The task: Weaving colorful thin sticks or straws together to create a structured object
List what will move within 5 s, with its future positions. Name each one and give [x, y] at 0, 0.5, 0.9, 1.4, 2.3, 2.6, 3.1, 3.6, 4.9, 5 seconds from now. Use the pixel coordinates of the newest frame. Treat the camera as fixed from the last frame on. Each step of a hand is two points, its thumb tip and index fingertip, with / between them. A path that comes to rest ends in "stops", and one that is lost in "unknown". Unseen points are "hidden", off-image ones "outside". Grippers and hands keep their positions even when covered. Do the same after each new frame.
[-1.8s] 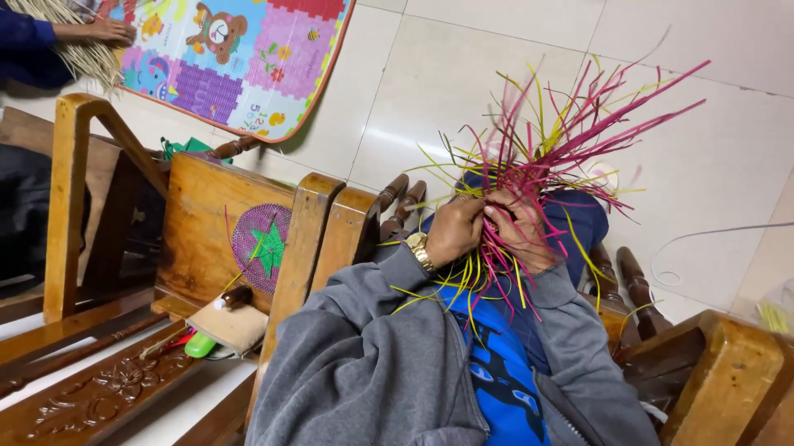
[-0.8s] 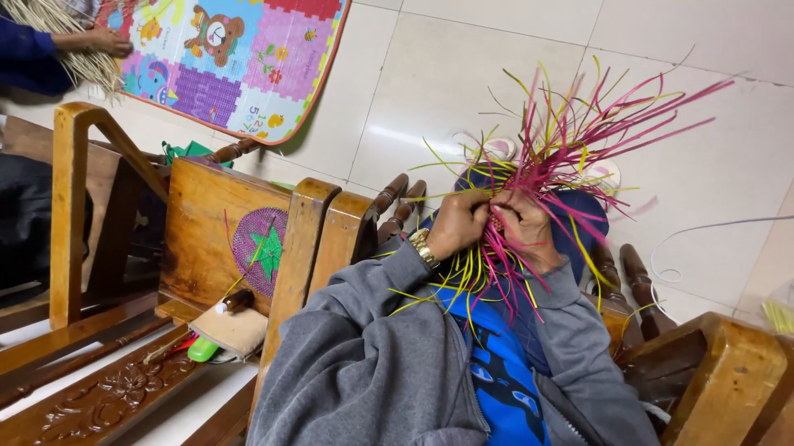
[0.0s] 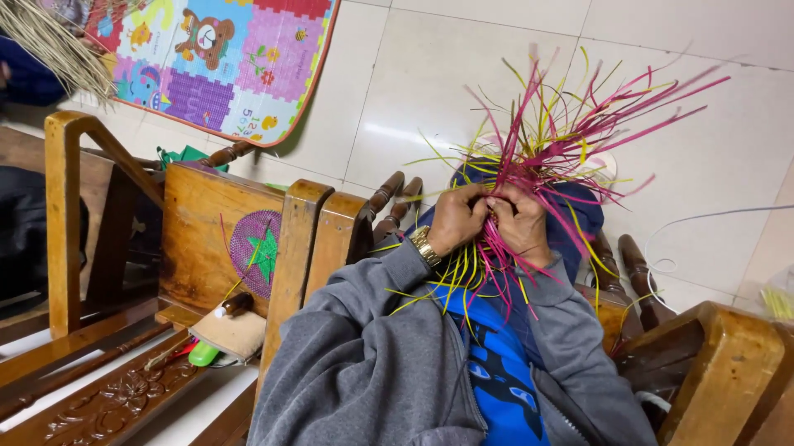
pink and yellow woven straw piece: [507, 186] [506, 197] [514, 191] [511, 190] [513, 191] [515, 187] [521, 186] [518, 199] [514, 181] [514, 181]
left hand: [485, 199]/[491, 192] [488, 200]/[490, 207] [488, 206]/[492, 200] [488, 199]/[488, 203] [489, 199]/[494, 203] [496, 196]/[495, 195] [491, 204]/[499, 198] [500, 191]/[482, 200] [489, 205]/[487, 203] [489, 193]/[490, 189]
right hand: [490, 198]/[488, 192] [501, 217]/[500, 222] [493, 208]/[489, 211] [506, 204]/[509, 195] [516, 200]/[508, 200] [507, 196]/[499, 191] [506, 199]/[495, 194] [442, 247]/[441, 248] [498, 189]/[497, 190] [498, 190]/[501, 190]

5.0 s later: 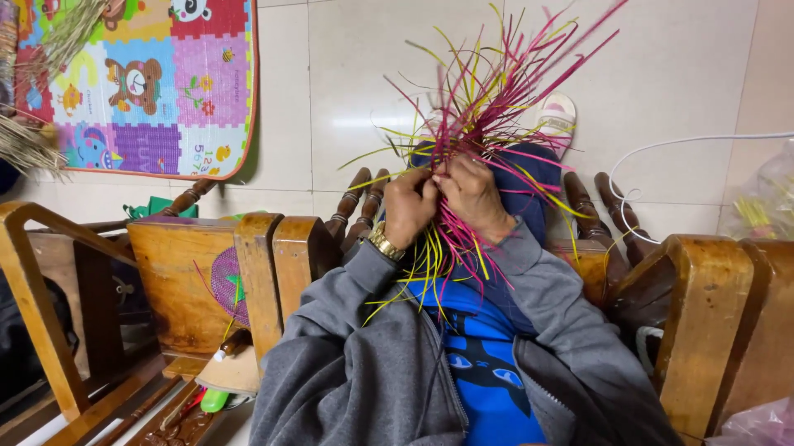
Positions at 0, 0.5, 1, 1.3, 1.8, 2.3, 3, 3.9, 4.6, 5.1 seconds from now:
pink and yellow woven straw piece: [453, 161] [455, 163] [456, 162] [459, 166] [442, 173] [446, 170] [448, 174] [453, 182] [445, 172] [445, 171]
left hand: [432, 179]/[433, 174] [436, 182]/[437, 178] [440, 179]/[447, 176] [439, 179]/[441, 181] [417, 201]/[424, 206] [426, 198]/[424, 200] [429, 196]/[429, 208] [427, 177]/[421, 190] [418, 195]/[424, 196] [417, 192]/[424, 198]
right hand: [438, 175]/[441, 175] [445, 176]/[439, 177] [446, 175]/[443, 168] [450, 193]/[443, 189] [431, 213]/[439, 205] [426, 195]/[420, 198] [439, 206]/[434, 209] [389, 244]/[390, 245] [413, 192]/[414, 192] [425, 196]/[423, 197]

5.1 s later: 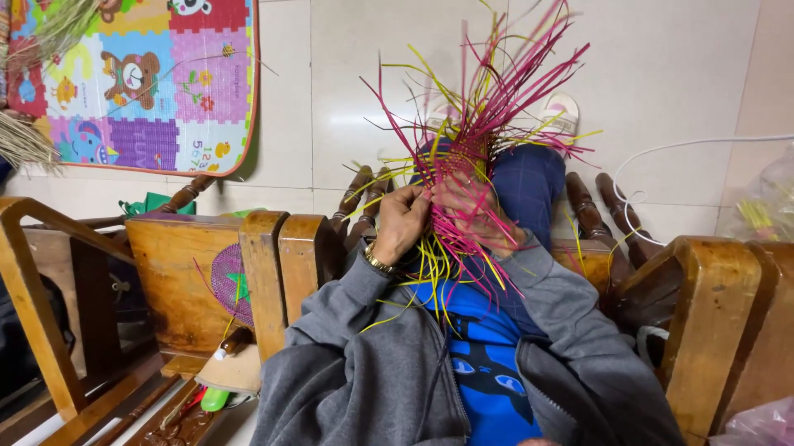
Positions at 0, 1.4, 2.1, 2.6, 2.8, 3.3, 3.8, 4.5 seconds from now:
left hand: [427, 194]/[433, 200] [432, 185]/[442, 182] [435, 184]/[441, 185] [435, 182]/[440, 187] [450, 180]/[445, 176] [438, 190]/[446, 179] [441, 182]/[429, 178] [436, 189]/[440, 195]
right hand: [437, 198]/[435, 199] [448, 197]/[436, 197] [451, 199]/[440, 196] [449, 204]/[455, 210] [457, 199]/[452, 209] [454, 181]/[443, 182] [398, 258]/[405, 260] [443, 217]/[439, 213]

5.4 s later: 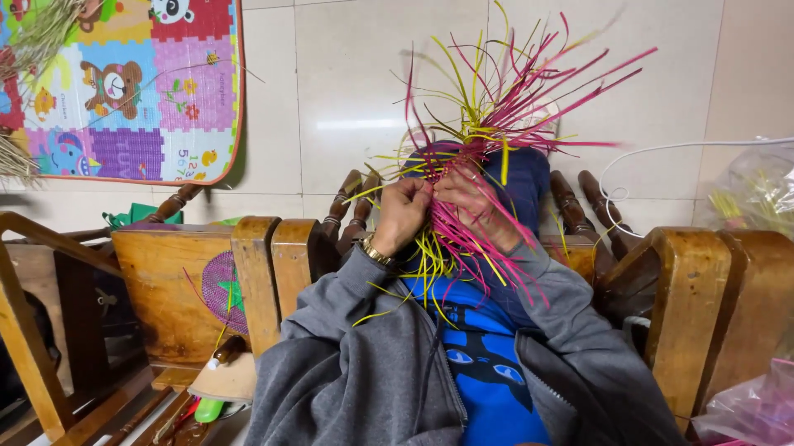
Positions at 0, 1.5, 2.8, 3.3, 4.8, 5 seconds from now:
left hand: [428, 190]/[436, 192] [447, 195]/[445, 189] [442, 189]/[449, 184] [433, 175]/[431, 186] [437, 189]/[442, 189] [435, 183]/[441, 188]
right hand: [446, 199]/[434, 203] [450, 172]/[441, 174] [453, 185]/[444, 173] [432, 200]/[425, 201] [446, 177]/[446, 181] [454, 196]/[445, 192]

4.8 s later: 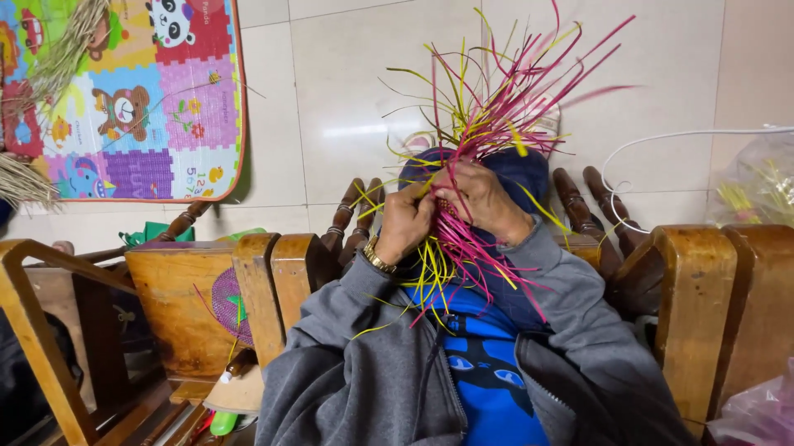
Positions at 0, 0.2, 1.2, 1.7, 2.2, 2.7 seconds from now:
pink and yellow woven straw piece: [450, 183] [451, 179] [454, 182] [459, 178] [448, 190] [411, 224]
left hand: [429, 198]/[435, 197] [426, 191]/[432, 196] [435, 189]/[438, 182] [452, 197]/[445, 196] [429, 197]/[430, 203] [375, 245]/[380, 255]
right hand: [433, 187]/[433, 191] [443, 205]/[435, 201] [444, 191]/[439, 174] [443, 177]/[439, 176] [423, 248]/[436, 212] [408, 295]/[398, 283]

